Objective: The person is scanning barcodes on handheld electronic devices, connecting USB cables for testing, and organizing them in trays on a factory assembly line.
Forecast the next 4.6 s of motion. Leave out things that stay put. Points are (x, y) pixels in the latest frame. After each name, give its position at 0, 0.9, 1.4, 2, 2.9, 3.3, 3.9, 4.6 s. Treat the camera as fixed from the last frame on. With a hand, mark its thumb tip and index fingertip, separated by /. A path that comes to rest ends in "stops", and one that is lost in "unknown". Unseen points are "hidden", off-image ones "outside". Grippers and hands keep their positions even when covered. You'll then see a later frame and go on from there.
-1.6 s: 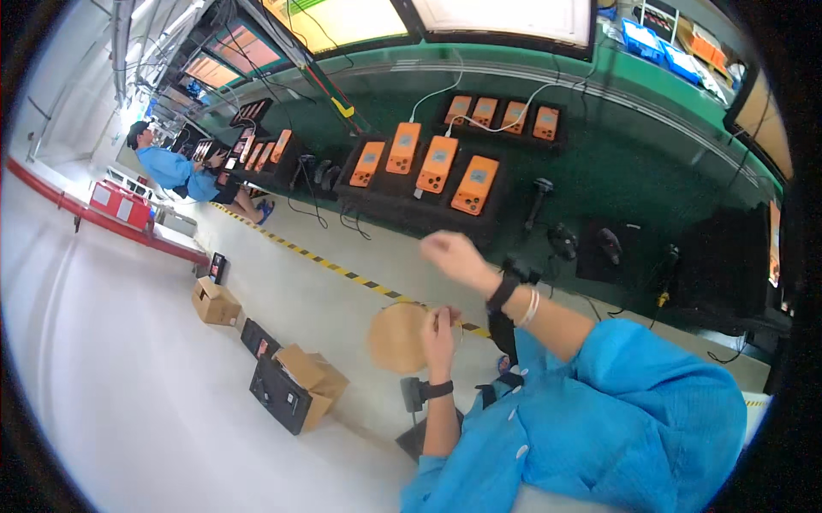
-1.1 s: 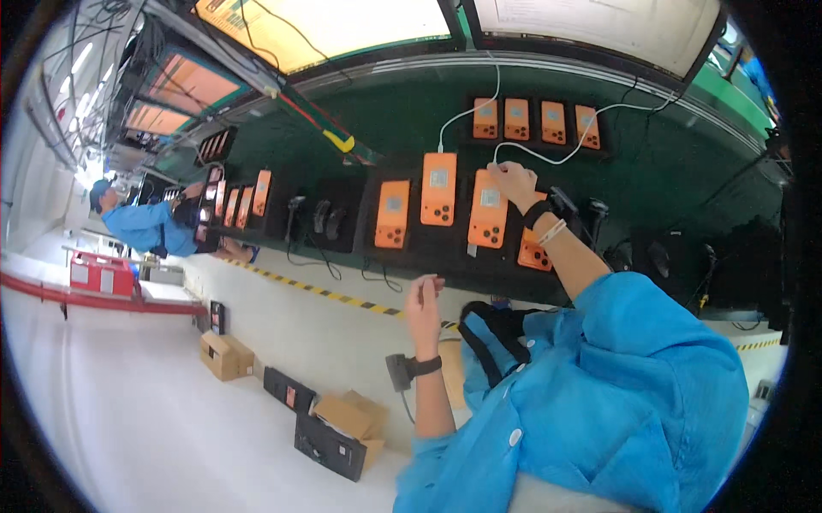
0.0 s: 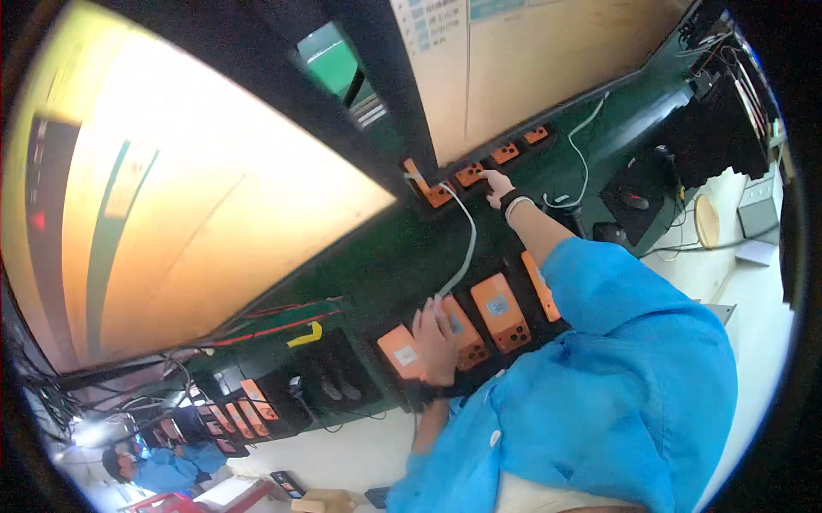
black foam tray of phones: (488, 167) (418, 257) (477, 312) (462, 310) (479, 317) stops
orange phone: (537, 135) (460, 175) (560, 276) (553, 277) (553, 277) (552, 274) (555, 279) (578, 280)
orange phone: (434, 191) (381, 324) (403, 363) stops
white USB cable: (575, 145) (575, 145) (575, 145) (575, 145) (575, 145) (575, 145) (575, 145) (612, 171)
white USB cable: (471, 237) (360, 308) (387, 279) (384, 257) (393, 257) stops
black barcode scanner: (565, 209) (565, 209) (569, 215) (574, 222) (578, 269) (596, 229) (568, 215) hidden
left hand: (444, 311)/(442, 301) (321, 390)/(332, 382) (364, 358)/(354, 363) (361, 354)/(343, 349) (534, 259)/(509, 224) (537, 262)/(517, 233) (534, 253)/(520, 244) (576, 264)/(557, 246)
right hand: (481, 185)/(477, 172) (458, 277)/(459, 270) (482, 377)/(480, 353) (582, 236)/(581, 233) (585, 298)/(585, 296) (592, 253)/(589, 244) (559, 211)/(566, 208) (612, 196)/(598, 204)

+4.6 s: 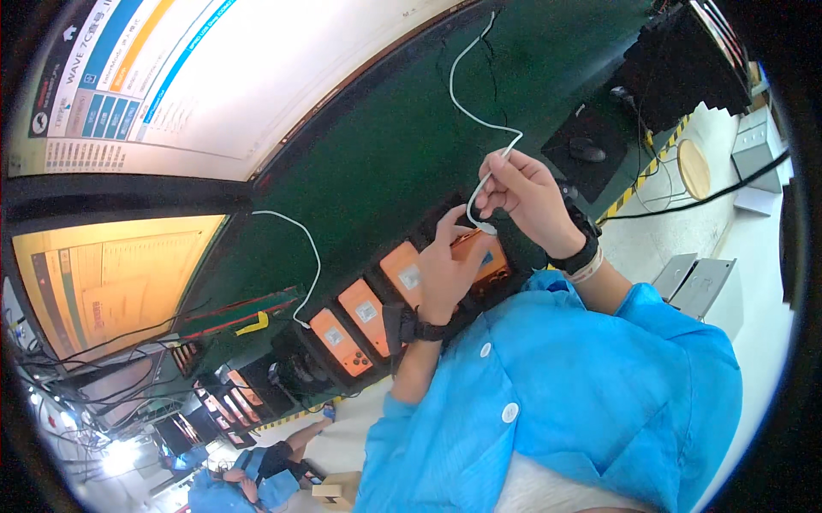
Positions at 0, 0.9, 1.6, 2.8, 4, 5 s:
orange phone: (482, 256) (486, 275) (466, 242) stops
orange phone: (340, 342) (340, 342) (340, 342) (340, 342) (340, 342) (355, 352)
white USB cable: (495, 127) (505, 159) (482, 121) (471, 110) stops
white USB cable: (311, 241) (311, 241) (315, 232) (368, 210) (363, 215) (314, 254)
black barcode scanner: (279, 377) (279, 377) (279, 377) (334, 324) (302, 353) (300, 352)
left hand: (484, 237)/(462, 219) (489, 258)/(473, 235) (333, 298)/(315, 297) (350, 335)/(344, 331) (318, 358)/(325, 358) (332, 350)/(328, 335)
right hand: (500, 157)/(485, 169) (468, 254)/(461, 249) (461, 220)/(448, 189) (349, 321)/(346, 302) (346, 323)/(341, 308) (318, 346)/(318, 347)

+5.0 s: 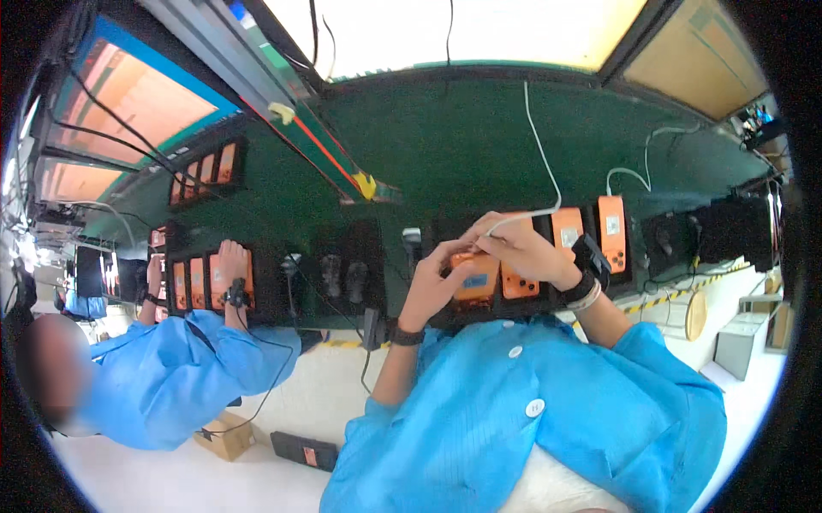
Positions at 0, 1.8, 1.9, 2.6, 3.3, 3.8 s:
orange phone: (474, 280) (474, 254) (477, 254) hidden hidden hidden
white USB cable: (545, 160) (528, 154) (528, 154) hidden hidden hidden
left hand: (465, 262)/(463, 245) (465, 268)/(455, 260) (473, 270)/(466, 264) (741, 333)/(735, 334) (695, 214)/(685, 220) unknown
right hand: (482, 243)/(473, 246) (516, 298)/(503, 292) (520, 302)/(506, 295) (707, 382)/(702, 375) (759, 355)/(757, 357) (779, 203)/(776, 203)

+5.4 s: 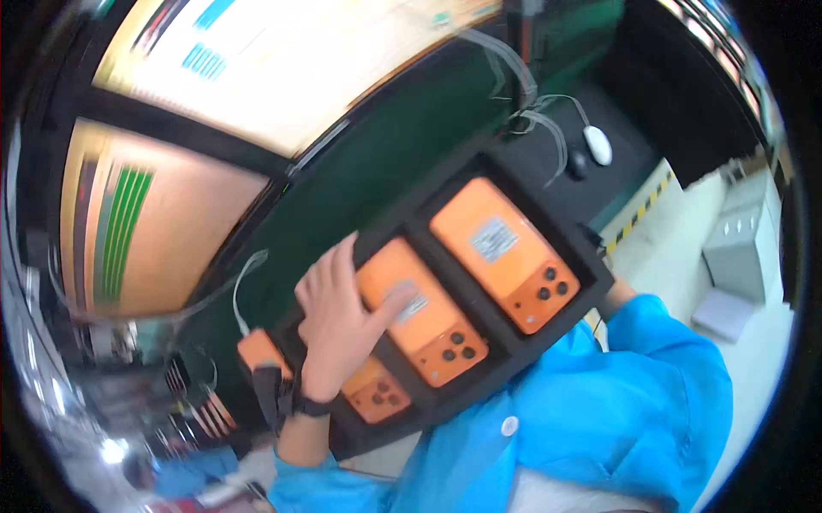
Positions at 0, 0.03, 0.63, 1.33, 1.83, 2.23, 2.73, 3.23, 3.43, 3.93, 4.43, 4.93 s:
black barcode scanner: (591, 241) (598, 234) (451, 290) (600, 205) (601, 216) hidden hidden hidden hidden hidden hidden hidden
black scanner with yellow tape: hidden hidden hidden hidden hidden hidden hidden hidden hidden (303, 364) (361, 383) (303, 384)
white USB cable: (552, 128) (552, 128) (518, 183) (535, 125) (535, 125) (522, 58) (341, 266) (367, 213) (357, 185) (367, 163) stops
white USB cable: (225, 289) (225, 289) (225, 289) (225, 289) (225, 289) (225, 289) (225, 289) (225, 289) (225, 289) (225, 289) (213, 312) (238, 316)
orange phone: (421, 312) (421, 312) (421, 312) (426, 323) (423, 321) (414, 327) (422, 364) (419, 358) (402, 351) (381, 355) stops
orange phone: (262, 353) (262, 353) (262, 353) (262, 353) (262, 353) (262, 353) (262, 353) (262, 353) (262, 353) (262, 353) (282, 395) (296, 408)
left hand: (404, 297)/(346, 242) (408, 294)/(348, 239) (394, 281)/(344, 232) (404, 285)/(371, 263) (383, 274)/(364, 272) (377, 283)/(365, 272) (419, 353)/(407, 314) (408, 331)/(394, 303) (318, 330)/(301, 307) (295, 367)/(300, 363) (359, 337)/(363, 332) (303, 394)/(308, 396)
right hand: (519, 210)/(521, 200) (529, 205)/(529, 196) (477, 325)/(492, 292) (522, 197)/(526, 189) (512, 188)/(515, 183) (509, 126)/(491, 148) (342, 363)/(359, 322) (361, 331)/(376, 305) (364, 311)/(358, 285) (257, 337)/(277, 308) (231, 346)/(254, 338) (322, 328)/(309, 285)

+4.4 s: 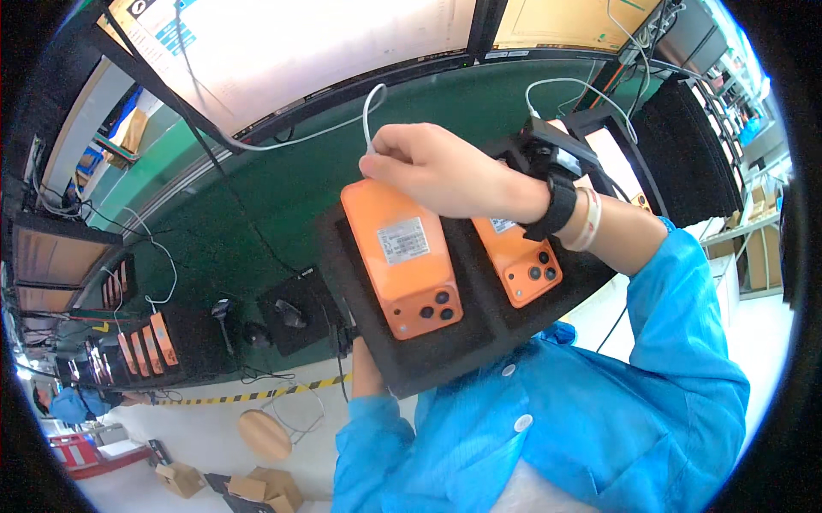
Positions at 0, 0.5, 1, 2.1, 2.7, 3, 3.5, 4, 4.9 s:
black scanner with yellow tape: (344, 336) (301, 310) (439, 278) (285, 310) hidden hidden hidden hidden (362, 272)
white USB cable: (295, 141) (335, 156) (352, 154) (320, 181) (347, 163) (372, 81) (371, 111) (374, 118) (250, 306)
orange phone: (516, 250) (516, 250) (516, 250) (516, 250) (526, 234) (527, 228) (528, 235) (520, 238) (485, 243)
orange phone: (401, 256) (416, 280) stops
left hand: (376, 274)/(379, 272) (317, 314)/(320, 320) (467, 294)/(465, 309) (314, 298)/(315, 292) (368, 278)/(375, 276) (367, 274)/(375, 271) (330, 289)/(340, 282) (387, 385)/(359, 333) (299, 445)/(303, 434)
right hand: (359, 163)/(383, 173) (501, 177)/(494, 136) (492, 210)/(489, 161) (488, 230)/(480, 183) (493, 143)/(480, 175) (503, 132)/(481, 155) (506, 148)/(497, 164) (507, 152)/(488, 165) (497, 489)/(472, 496)

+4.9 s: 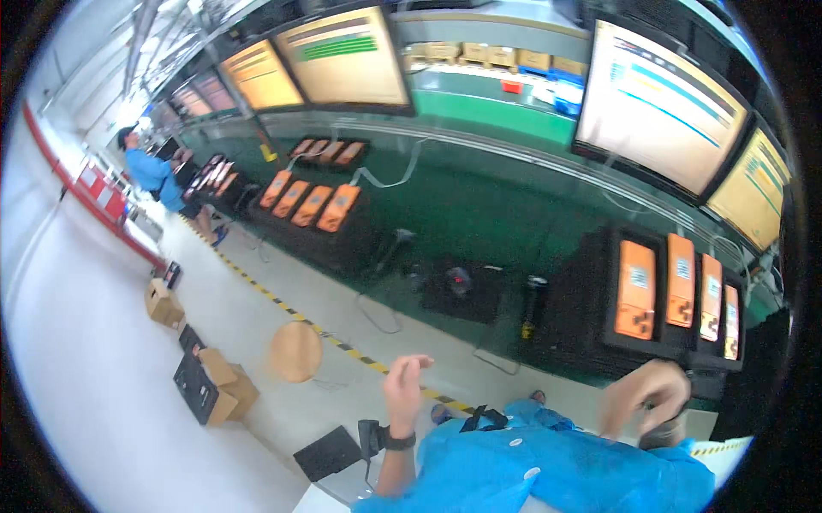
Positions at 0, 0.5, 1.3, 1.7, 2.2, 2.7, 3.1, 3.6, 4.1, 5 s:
white USB cable: (401, 180) (401, 180) (401, 180) (396, 178) (401, 188) (460, 230) (465, 219) (456, 218) (382, 171) (476, 221)
black barcode scanner: (396, 245) (396, 245) (396, 245) (396, 245) (411, 253) (424, 261) (425, 259) (417, 264) (328, 224) (424, 265)
left hand: (414, 363)/(423, 359) (309, 350)/(312, 346) (304, 236)/(310, 239) (313, 204)/(315, 205) (328, 209)/(334, 187) (328, 214)/(334, 188) (328, 213)/(334, 188) (328, 213)/(333, 189) (331, 211)/(336, 188) (332, 211)/(333, 197)
right hand: (636, 430)/(614, 434) (278, 352)/(276, 358) (362, 214)/(369, 209) (354, 191)/(358, 194) (366, 195)/(370, 200) (413, 261)/(405, 264) (411, 257)/(421, 261) (402, 260)/(419, 267) (312, 227)/(329, 223) (426, 258)/(416, 268)

